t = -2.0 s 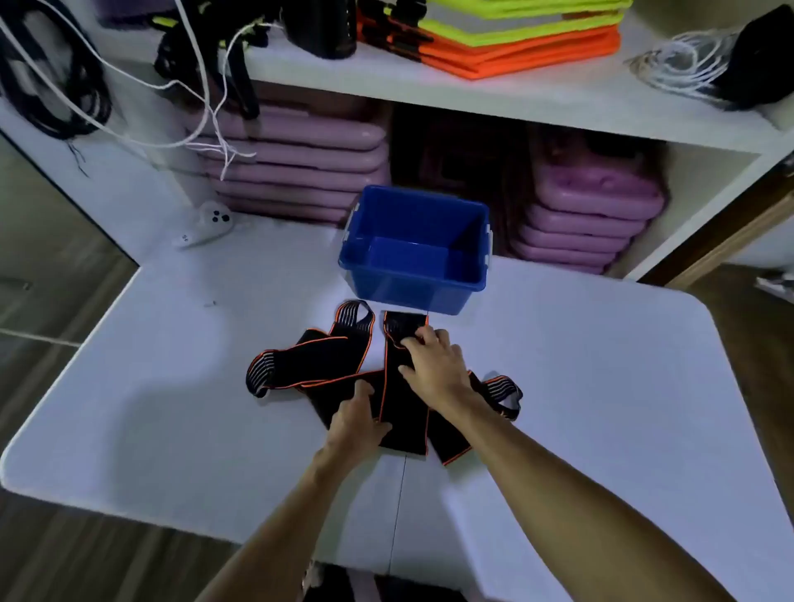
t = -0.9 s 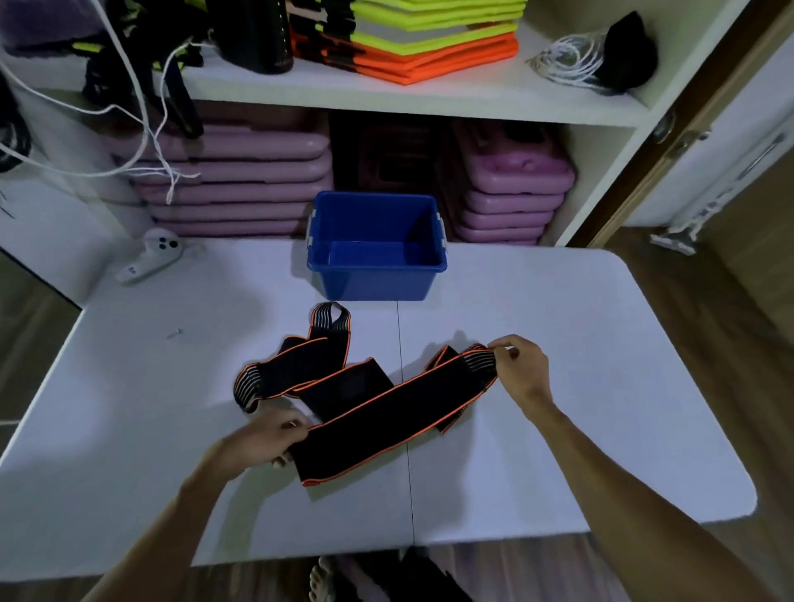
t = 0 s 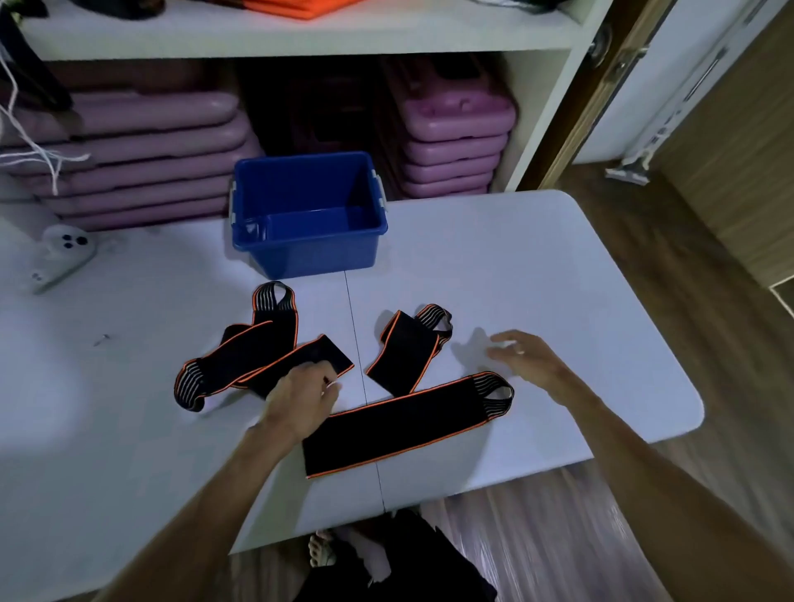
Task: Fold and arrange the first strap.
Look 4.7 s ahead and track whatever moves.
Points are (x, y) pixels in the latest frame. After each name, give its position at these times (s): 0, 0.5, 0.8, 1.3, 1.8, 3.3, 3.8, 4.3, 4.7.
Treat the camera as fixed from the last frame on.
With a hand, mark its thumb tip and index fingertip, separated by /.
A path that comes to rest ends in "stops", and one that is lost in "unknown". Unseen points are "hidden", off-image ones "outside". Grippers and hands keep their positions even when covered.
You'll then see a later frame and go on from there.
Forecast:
black strap with orange trim: (403, 423) (403, 423) (403, 423) (403, 423) (403, 423) (427, 334) stops
black strap with orange trim: (408, 350) (418, 342) (412, 336) (401, 418) (387, 433) (429, 326) stops
left hand: (338, 384)/(333, 385) (399, 375)/(373, 366) (357, 384)/(346, 382) (311, 437)/(291, 438) (297, 448)/(295, 428) (420, 392)/(408, 386) (401, 349)/(390, 367) (409, 280)/(422, 273) (430, 248)/(431, 236)
right hand: (486, 350)/(488, 343) (440, 314)/(447, 309) (485, 292)/(486, 301) (513, 369)/(511, 378) (508, 382)/(507, 385) (438, 262)/(434, 234) (441, 297)/(446, 274) (454, 288)/(446, 262) (453, 268)/(459, 252)

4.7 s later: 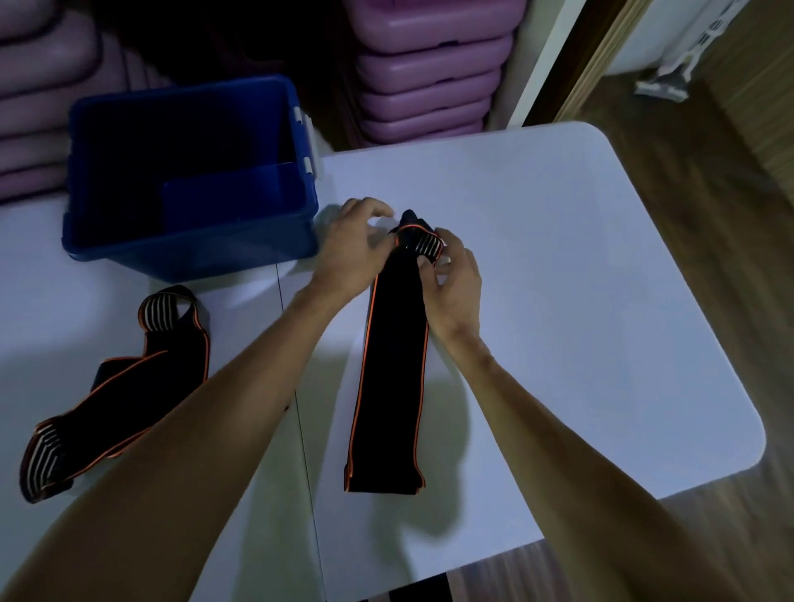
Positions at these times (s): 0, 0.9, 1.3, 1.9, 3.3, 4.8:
left hand: (391, 231)/(392, 211) (418, 242)/(404, 234) (399, 225)/(393, 225) (391, 204)/(400, 207) (378, 233)/(367, 236) (359, 382)/(359, 365)
right hand: (426, 258)/(435, 232) (435, 245)/(443, 255) (422, 237)/(432, 247) (374, 353)/(391, 309) (409, 236)/(403, 235) (411, 429)/(414, 398)

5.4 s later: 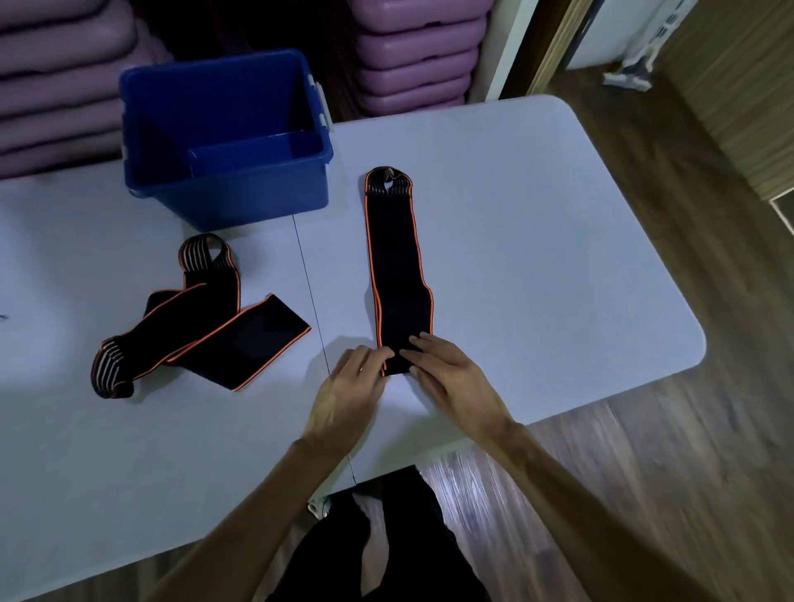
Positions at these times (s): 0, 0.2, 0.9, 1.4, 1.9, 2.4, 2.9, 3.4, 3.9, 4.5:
black strap with orange trim: (398, 276) (399, 274) (397, 266) (398, 268) (399, 278) (407, 282) (401, 293) (400, 281) (392, 280) (389, 280)
black strap with orange trim: (398, 276) (399, 274) (397, 266) (398, 268) (399, 278) (407, 282) (401, 293) (400, 281) (392, 280) (389, 280)
left hand: (380, 375)/(384, 360) (388, 369)/(387, 362) (395, 354)/(395, 339) (385, 330)/(387, 329) (386, 323)/(381, 324) (399, 291)/(405, 274) (404, 248)/(400, 216) (390, 231)/(390, 198) (388, 242)/(363, 201) (393, 268)/(394, 260)
right hand: (415, 367)/(407, 349) (418, 373)/(407, 346) (426, 347)/(416, 328) (417, 334)/(413, 312) (421, 325)/(418, 315) (420, 331)/(412, 318) (420, 341)/(409, 330) (425, 331)/(411, 322) (429, 331)/(413, 320) (426, 323)/(415, 316)

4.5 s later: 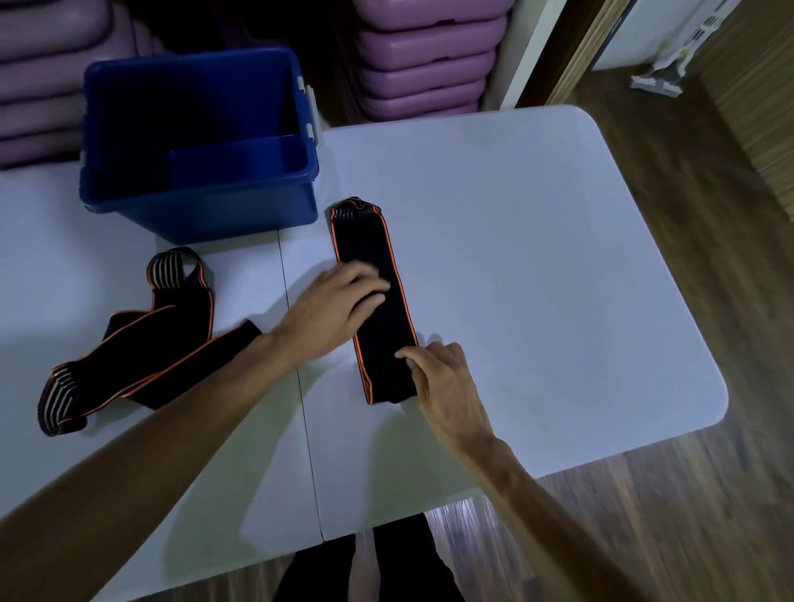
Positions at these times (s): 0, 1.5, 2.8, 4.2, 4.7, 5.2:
black strap with orange trim: (377, 310) (372, 306) (371, 317) (360, 304) (353, 287) (344, 282)
black strap with orange trim: (377, 310) (372, 306) (371, 317) (360, 304) (353, 287) (344, 282)
left hand: (380, 301)/(383, 290) (377, 370)/(377, 361) (374, 289)/(359, 250) (341, 278)/(340, 251) (322, 265)/(338, 247) (320, 263)/(339, 247)
right hand: (415, 362)/(402, 353) (413, 393)/(413, 362) (398, 363)/(388, 343) (388, 376)/(383, 339) (378, 317)/(376, 305) (353, 286)/(352, 283)

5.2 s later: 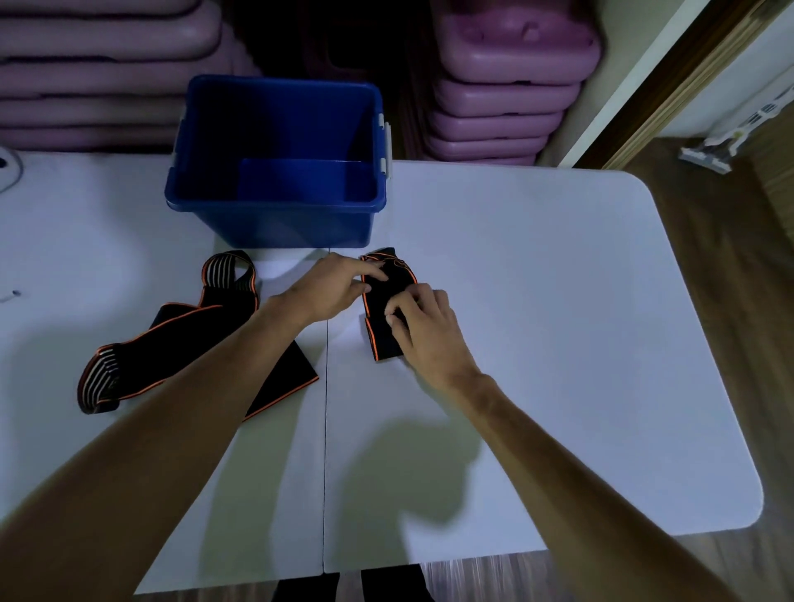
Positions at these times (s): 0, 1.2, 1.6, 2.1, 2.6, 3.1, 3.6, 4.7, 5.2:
black strap with orange trim: (386, 310) (390, 287) (392, 286) (392, 280) (374, 283) (335, 262) (335, 260) (341, 303) (346, 307)
black strap with orange trim: (386, 310) (390, 287) (392, 286) (392, 280) (374, 283) (335, 262) (335, 260) (341, 303) (346, 307)
left hand: (365, 287)/(386, 275) (377, 325)/(370, 279) (376, 302)/(368, 272) (370, 278)/(367, 275) (351, 290)/(354, 254) (312, 278)/(317, 238) (300, 288)/(289, 250) (323, 358)/(332, 331) (337, 359)/(351, 319)
right hand: (395, 316)/(394, 313) (404, 295)/(394, 274) (405, 286)/(407, 267) (403, 303)/(406, 266) (387, 306)/(384, 261) (359, 285)/(343, 249) (350, 291)/(366, 242) (368, 364)/(353, 317) (375, 378)/(379, 316)

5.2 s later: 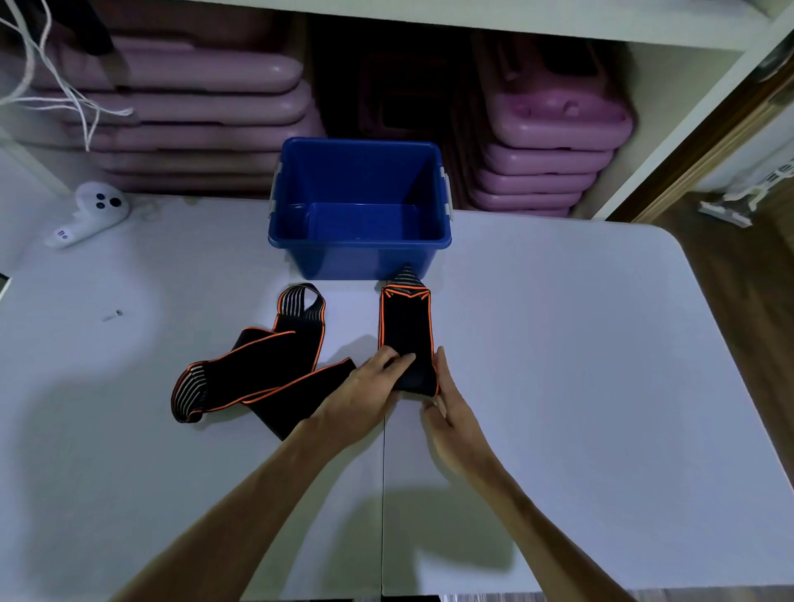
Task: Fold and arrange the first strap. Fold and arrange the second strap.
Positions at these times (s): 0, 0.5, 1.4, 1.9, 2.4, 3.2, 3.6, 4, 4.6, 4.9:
black strap with orange trim: (408, 338) (410, 335) (415, 327) (408, 325) (414, 342) (402, 303) stops
black strap with orange trim: (408, 338) (410, 335) (415, 327) (408, 325) (414, 342) (402, 303) stops
black strap with orange trim: (292, 401) (292, 401) (292, 401) (292, 401) (292, 401) (292, 401) (292, 401) (311, 403) (329, 432) (360, 430)
black strap with orange trim: (243, 370) (243, 370) (243, 370) (243, 370) (243, 370) (243, 370) (243, 370) (243, 370) (249, 384) (230, 411)
left hand: (398, 385)/(411, 349) (401, 352)/(390, 346) (404, 360)/(406, 338) (397, 325)/(373, 305) (405, 351)/(400, 322) (364, 334)/(386, 309) (356, 338)/(367, 308) (294, 403)/(289, 384) (311, 458)/(318, 432) (287, 456)/(307, 425)
right hand: (433, 405)/(440, 347) (425, 357)/(425, 351) (425, 372)/(427, 339) (416, 325)/(424, 314) (429, 341)/(429, 329) (415, 322)/(411, 312) (446, 352)/(429, 299) (352, 421)/(355, 371) (403, 438)/(393, 427) (479, 458)/(452, 435)

